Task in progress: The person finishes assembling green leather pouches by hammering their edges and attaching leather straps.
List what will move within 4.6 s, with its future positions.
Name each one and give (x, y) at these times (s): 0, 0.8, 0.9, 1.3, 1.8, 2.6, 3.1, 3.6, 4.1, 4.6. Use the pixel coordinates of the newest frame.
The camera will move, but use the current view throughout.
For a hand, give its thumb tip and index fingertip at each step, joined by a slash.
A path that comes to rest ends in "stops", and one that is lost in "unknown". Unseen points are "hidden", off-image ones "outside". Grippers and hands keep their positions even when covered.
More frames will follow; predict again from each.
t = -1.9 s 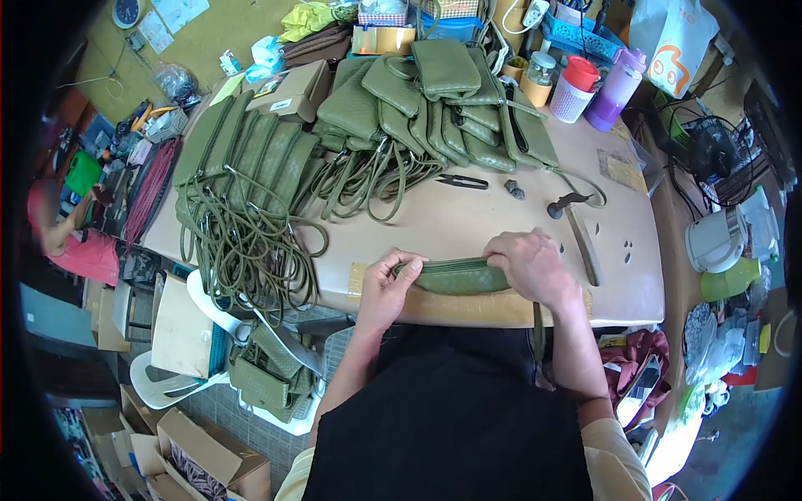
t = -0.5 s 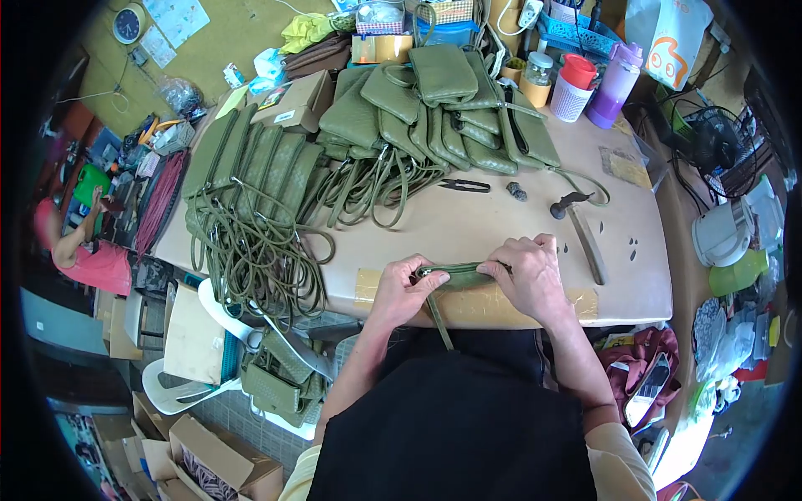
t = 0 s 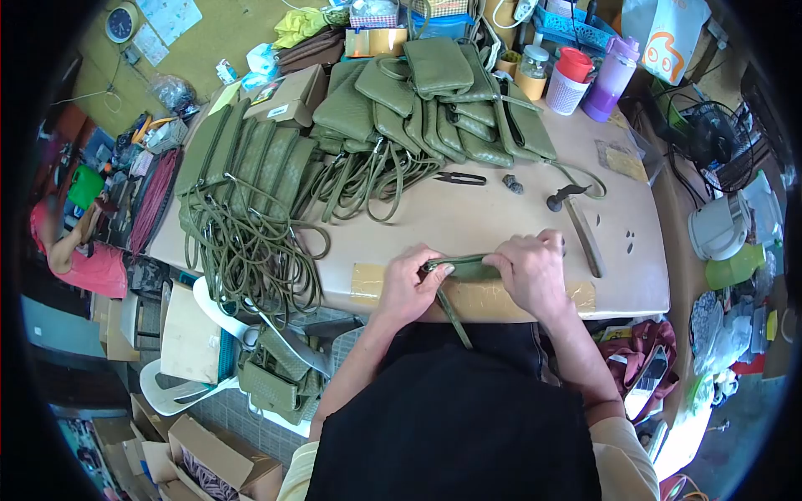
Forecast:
green woven leather pouch with wrist strap: (469, 268) (494, 279) (494, 279) (496, 273) (484, 281) (509, 274) (484, 277) (476, 280) (470, 281) (485, 277)
hammer with wooden handle: (576, 222) (576, 222) (576, 214) (536, 204) stops
small dark gray rubber lump: (513, 183) (555, 191) (592, 214) (552, 198) (469, 254) (441, 262) (482, 239) (467, 254) (459, 255) (493, 235)
right hand: (492, 259)/(498, 256) (548, 201)/(552, 180) (584, 221)/(595, 204) (547, 204)/(555, 193) (465, 265)/(459, 249) (442, 270)/(440, 261) (478, 250)/(475, 244) (468, 260)/(468, 255) (458, 263)/(461, 258) (478, 250)/(480, 243)

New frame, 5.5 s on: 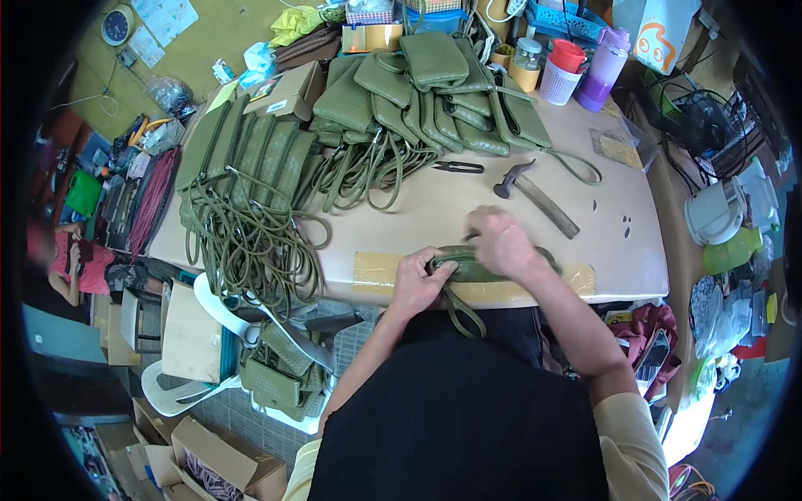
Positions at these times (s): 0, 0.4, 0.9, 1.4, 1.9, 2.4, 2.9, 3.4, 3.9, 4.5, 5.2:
green woven leather pouch with wrist strap: (476, 266) (493, 263) (491, 264) (483, 270) (475, 266) (473, 256) (475, 257) (507, 257) (461, 259) (480, 255) (475, 251)
small dark gray rubber lump: (472, 234) (505, 213) (525, 222) (469, 241) (483, 263) (499, 256) (495, 264) (465, 256) (478, 261) (513, 247) (511, 250)
left hand: (452, 269)/(446, 264) (451, 266)/(450, 261) (453, 267)/(451, 260) (453, 265)/(451, 260) (454, 269)/(453, 264) (443, 260)/(437, 254) (452, 272)/(446, 263) (452, 272)/(444, 265) (450, 274)/(445, 265) (443, 266)/(441, 256) (467, 300)/(476, 273)
right hand: (472, 242)/(471, 233) (499, 218)/(497, 197) (493, 221)/(500, 214) (469, 251)/(466, 239) (488, 267)/(487, 262) (496, 258)/(496, 245) (479, 286)/(490, 260) (456, 264)/(457, 259) (472, 272)/(476, 265) (513, 247)/(510, 244) (503, 262)/(497, 253)

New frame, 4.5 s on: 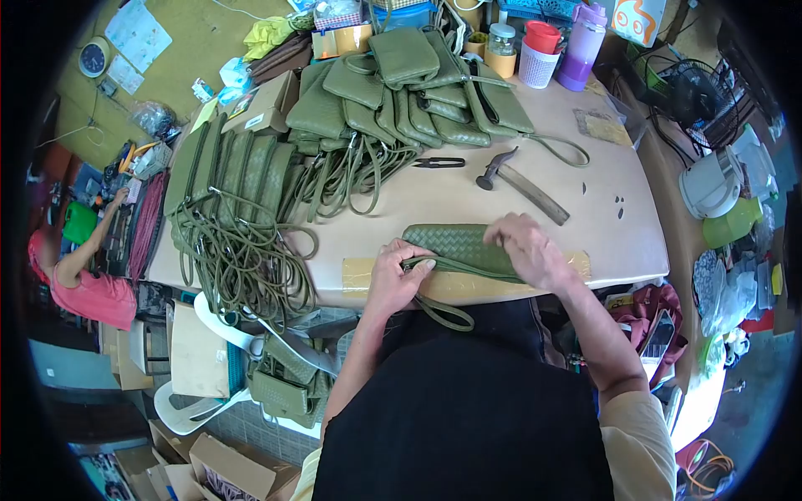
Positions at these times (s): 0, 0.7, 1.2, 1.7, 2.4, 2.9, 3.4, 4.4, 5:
green woven leather pouch with wrist strap: (466, 250) (461, 248) (459, 246) (450, 244) (462, 247) (461, 245) (463, 245) (464, 241) (472, 235)
small dark gray rubber lump: (497, 240) (497, 243) (502, 253) (471, 251) (503, 240) (491, 240) (513, 239) (548, 255) (544, 251)
left hand: (429, 265)/(427, 256) (458, 297)/(463, 269) (455, 296)/(455, 267) (457, 297)/(455, 269) (456, 299)/(466, 267) (456, 299)/(454, 270) (458, 300)/(471, 260) (493, 286)/(500, 257) (424, 262)/(426, 250)
right hand: (497, 240)/(495, 237) (489, 256)/(483, 248) (500, 268)/(494, 259) (467, 257)/(468, 252) (496, 252)/(495, 237) (481, 263)/(475, 247) (503, 257)/(506, 244) (542, 264)/(555, 259) (530, 248)/(529, 233)

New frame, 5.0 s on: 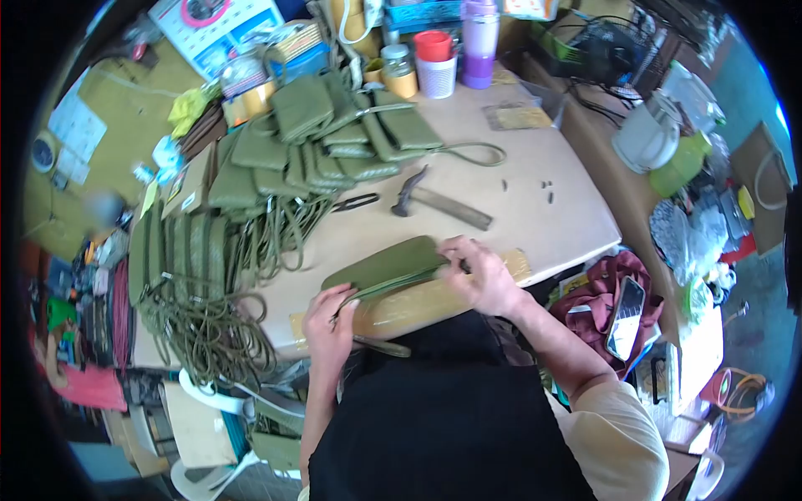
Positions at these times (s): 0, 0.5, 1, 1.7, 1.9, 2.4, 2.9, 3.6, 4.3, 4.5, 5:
green woven leather pouch with wrist strap: (388, 268) (380, 274) (387, 264) (384, 265) (392, 267) (380, 280) (372, 280) (371, 280) (372, 284) (373, 284) (361, 288)
hammer with wooden handle: (440, 203) (440, 203) (440, 203) (440, 203) (440, 195) (421, 197) stops
small dark gray rubber lump: (462, 264) (451, 246) hidden hidden hidden hidden hidden (418, 290) (412, 287) (416, 276) (382, 293)
left hand: (353, 304)/(352, 292) (343, 298)/(339, 292) (361, 307)/(360, 301) (365, 296)/(368, 298) (361, 300)/(365, 302) (346, 295)/(350, 296) (420, 322)/(409, 285) (419, 326)/(409, 293) (392, 334)/(388, 301) (394, 333)/(388, 300) (375, 346)/(367, 315)
right hand: (447, 266)/(443, 251) (418, 253)/(432, 249) (451, 242)/(453, 216) (439, 256)/(436, 250) (483, 211)/(479, 208) (422, 290)/(426, 274) (420, 274)/(429, 272) (423, 296)/(413, 287) (412, 299)/(404, 290) (416, 289)/(414, 280) (385, 309)/(384, 299)

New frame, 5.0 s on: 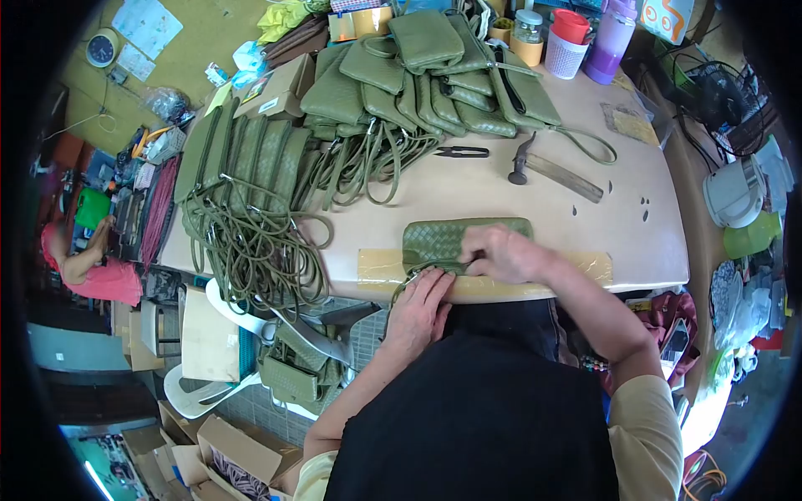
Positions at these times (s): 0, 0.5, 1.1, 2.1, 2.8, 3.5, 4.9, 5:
green woven leather pouch with wrist strap: (451, 243) (459, 253) (469, 244) (469, 223) (476, 242) (466, 220) stops
small dark gray rubber lump: (475, 256) (430, 233) (530, 177) hidden hidden hidden (536, 188) (517, 204)
left hand: (445, 308)/(451, 274) (445, 312)/(451, 274) (486, 275)/(497, 254) (436, 224)/(428, 220) (449, 239)/(436, 240) (432, 241)/(434, 230) (491, 265)/(488, 228) (492, 264)/(488, 227)
right hand: (473, 273)/(476, 263) (433, 235)/(431, 229) (522, 184)/(522, 172) (520, 218)/(524, 208) (510, 228)/(517, 220) (502, 242)/(513, 213) (534, 196)/(528, 172) (516, 212)/(508, 195)

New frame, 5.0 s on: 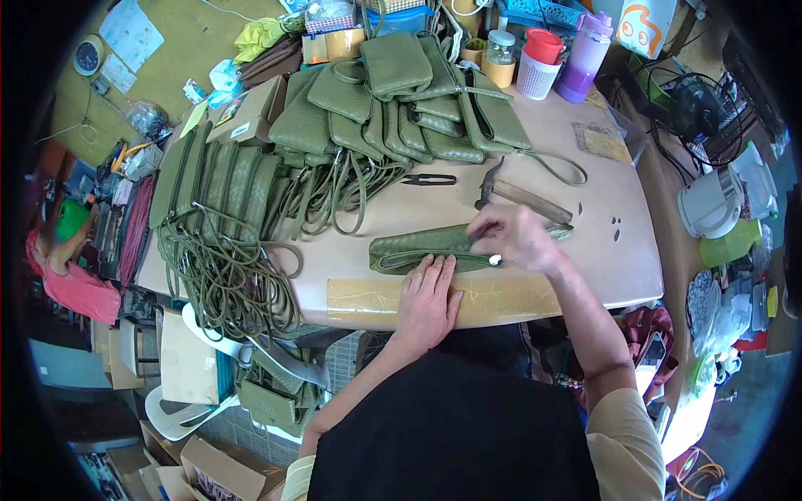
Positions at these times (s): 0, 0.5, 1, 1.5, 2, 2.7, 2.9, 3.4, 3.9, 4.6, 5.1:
green woven leather pouch with wrist strap: (435, 247) (432, 249) (397, 255) (428, 251) (425, 255) (439, 260) (438, 259) (437, 261) (460, 286) (461, 291) hidden
hammer with wooden handle: (520, 197) (520, 197) (520, 197) (520, 197) (520, 197) (528, 221) (552, 231) (532, 225) (454, 224) (447, 240) (467, 248)
small dark gray rubber lump: (482, 233) (452, 222) (422, 212) (394, 203) (432, 189) stops
left hand: (459, 292)/(453, 256) (456, 300)/(448, 265) (454, 302)/(449, 265) (454, 302)/(449, 267) (458, 317)/(435, 264) (478, 306)/(477, 268) (478, 309)/(476, 266) (476, 312)/(477, 266) (475, 322)/(484, 286) (475, 320)/(480, 284) unknown
right hand: (481, 241)/(473, 224) (472, 264)/(467, 258) (417, 260)/(414, 258) (406, 207)/(387, 205) (428, 268)/(430, 222) (521, 217)/(527, 194) (530, 246)/(531, 242) (521, 242)/(528, 221) (465, 235)/(465, 211) (444, 238)/(449, 220) (468, 247)/(473, 228)

